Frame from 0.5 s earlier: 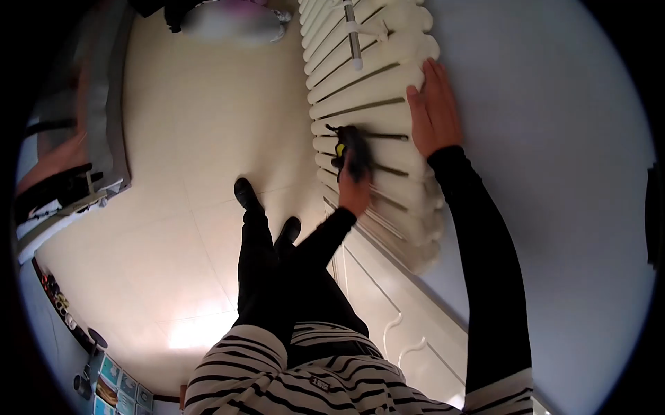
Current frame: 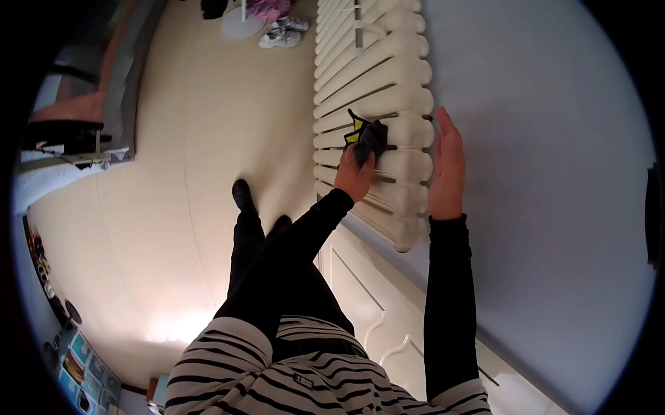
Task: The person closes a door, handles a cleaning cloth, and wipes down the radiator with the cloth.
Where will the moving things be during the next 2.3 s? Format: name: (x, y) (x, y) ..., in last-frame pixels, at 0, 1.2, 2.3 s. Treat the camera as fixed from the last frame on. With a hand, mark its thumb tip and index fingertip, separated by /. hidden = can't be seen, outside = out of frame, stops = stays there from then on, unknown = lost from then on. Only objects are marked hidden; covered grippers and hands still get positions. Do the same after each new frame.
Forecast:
dark grey and yellow cleaning cloth: (366, 137) (359, 135) (323, 163)
left hand: (377, 160)/(370, 149) (372, 151)/(359, 134) (334, 174)/(332, 174)
right hand: (446, 134)/(441, 112) (379, 141)/(418, 120) (361, 139)/(396, 108)

